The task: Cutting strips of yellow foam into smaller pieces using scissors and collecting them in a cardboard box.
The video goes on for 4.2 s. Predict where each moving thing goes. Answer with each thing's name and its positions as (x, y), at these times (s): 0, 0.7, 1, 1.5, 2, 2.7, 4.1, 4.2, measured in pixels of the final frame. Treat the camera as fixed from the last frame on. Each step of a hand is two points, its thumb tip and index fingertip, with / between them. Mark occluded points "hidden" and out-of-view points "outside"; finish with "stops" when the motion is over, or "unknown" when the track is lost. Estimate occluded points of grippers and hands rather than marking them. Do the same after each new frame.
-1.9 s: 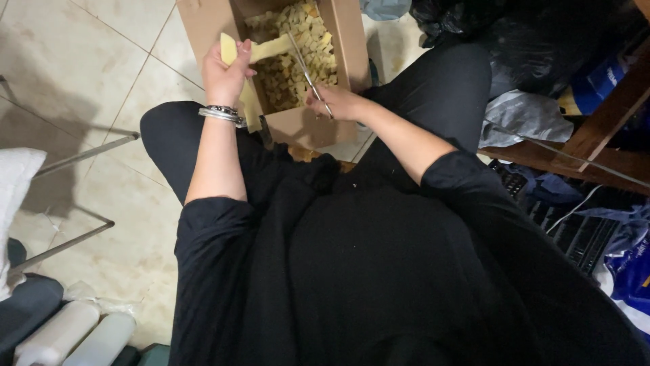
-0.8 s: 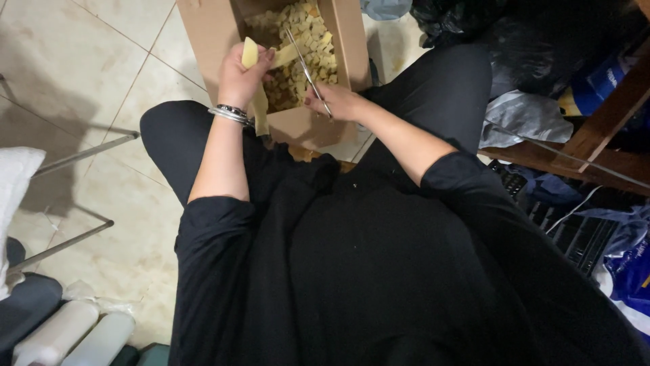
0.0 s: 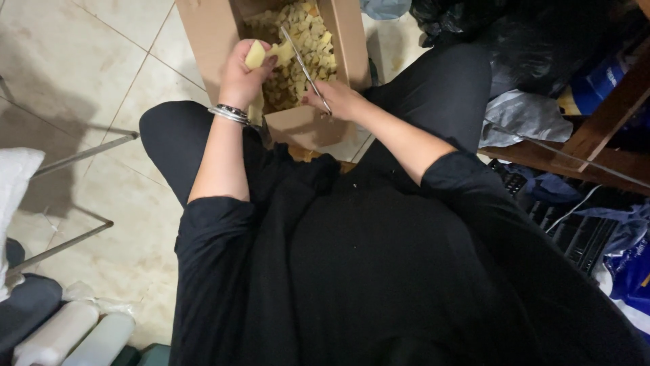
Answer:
metal scissors: (307, 73) (303, 75) (305, 77) (302, 78) (303, 83) (302, 82) (315, 59) (315, 65)
short yellow foam strip: (279, 53) (279, 54) (273, 50) (276, 55) (286, 66) (287, 65) hidden hidden
long yellow foam strip: (256, 91) (257, 92) (255, 89) (259, 90) (270, 94) (266, 90) (277, 62) (264, 41)
left hand: (273, 62)/(267, 50) (274, 64)/(269, 52) (268, 60)/(261, 46) (268, 67)/(266, 48) (281, 70)/(279, 56) (278, 66)/(275, 57) (281, 52)/(271, 33) (271, 46)/(261, 31)
right hand: (305, 99)/(314, 98) (300, 103)/(315, 104) (305, 101)/(308, 102) (302, 104)/(310, 108) (302, 111)/(311, 108) (301, 111)/(310, 108) (302, 90)/(308, 80) (303, 91)/(311, 90)

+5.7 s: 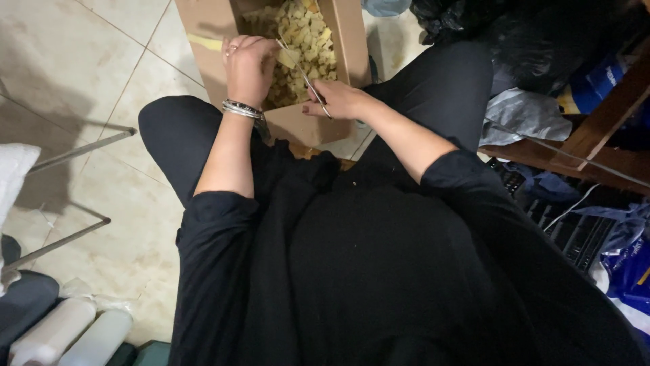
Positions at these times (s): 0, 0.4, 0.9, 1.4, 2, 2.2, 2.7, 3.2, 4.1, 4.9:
metal scissors: (307, 79) (300, 77) (307, 74) (309, 74) (307, 68) (308, 73) (307, 65) (310, 71) (305, 65) (310, 72)
long yellow foam strip: (242, 48) (237, 59) (238, 60) (244, 62) (247, 59) (236, 58) (248, 63) (240, 58) (250, 62) (254, 63)
left hand: (272, 55)/(278, 48) (266, 60)/(266, 51) (260, 55)/(258, 45) (276, 52)/(279, 49) (264, 64)/(263, 50) (255, 59)/(253, 44) (267, 61)/(270, 48) (260, 59)/(263, 45) (272, 57)/(267, 41) (277, 55)/(277, 53)
right hand: (302, 112)/(319, 100) (303, 105)/(312, 103) (305, 98)/(315, 100) (305, 102)/(311, 102) (308, 94)/(314, 97) (308, 93)/(317, 98) (310, 92)/(319, 94) (315, 98)/(324, 103) (303, 86)/(310, 93) (303, 103)/(320, 96)

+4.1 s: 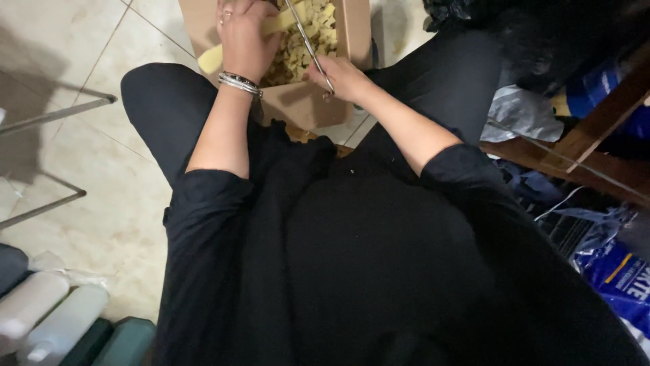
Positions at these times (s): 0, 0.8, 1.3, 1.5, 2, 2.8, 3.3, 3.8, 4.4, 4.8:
metal scissors: (310, 48) (314, 55) (312, 49) (313, 56) (312, 59) (313, 60) (309, 53) (309, 62) (307, 57) (310, 64)
long yellow foam strip: (252, 37) (256, 39) (250, 30) (244, 23) (259, 45) (255, 33) (264, 35) (265, 34) (266, 39) (282, 44)
left hand: (276, 35)/(272, 16) (281, 33)/(282, 31) (261, 33)/(265, 16) (256, 29)/(263, 13) (275, 45)/(277, 44) (270, 39)/(264, 20) (272, 46)/(269, 22) (271, 43)/(271, 21) (275, 49)/(268, 30) (291, 57)/(284, 36)
right hand: (306, 69)/(312, 78) (304, 88)/(321, 82) (309, 76)/(321, 84) (309, 88)/(323, 88) (304, 94)/(323, 78) (310, 90)/(321, 90) (310, 77)/(320, 82) (307, 93)/(319, 93) (309, 83)/(319, 88) (309, 92)/(319, 93)

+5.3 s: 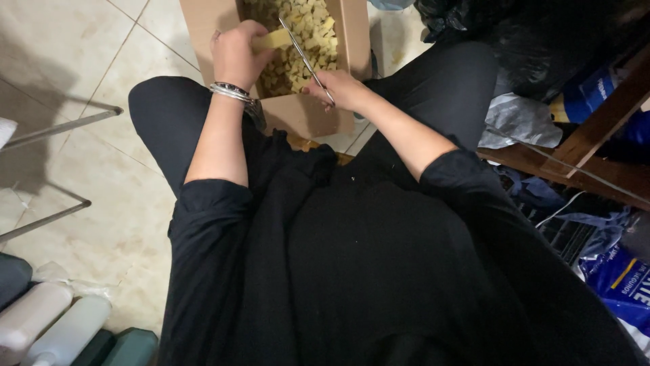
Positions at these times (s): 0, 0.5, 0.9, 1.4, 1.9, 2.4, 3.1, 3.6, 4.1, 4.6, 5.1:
metal scissors: (307, 62) (309, 62) (310, 72) (309, 61) (309, 66) (312, 67) (310, 64) (303, 65) (302, 75) (310, 67) (304, 61)
long yellow foam strip: (266, 42) (276, 46) (268, 38) (273, 42) (283, 48) (273, 39) (276, 41) (278, 45) (283, 54) (279, 44) (282, 40)
left hand: (268, 52)/(263, 35) (279, 57)/(278, 34) (275, 50)/(265, 31) (273, 55)/(269, 34) (288, 61)/(281, 40) (272, 53)/(268, 32) (273, 44)/(269, 31) (276, 46)/(274, 36) (278, 54)/(265, 40) (274, 44)/(270, 34) (279, 44)/(272, 35)
right hand: (307, 88)/(317, 96) (307, 89)/(318, 93) (307, 97)/(317, 99) (307, 88)/(318, 93) (302, 92)/(316, 99) (310, 93)/(315, 95) (306, 88)/(316, 93) (302, 95)/(312, 96) (300, 108)/(315, 99) (305, 90)/(313, 93) (303, 90)/(311, 95)

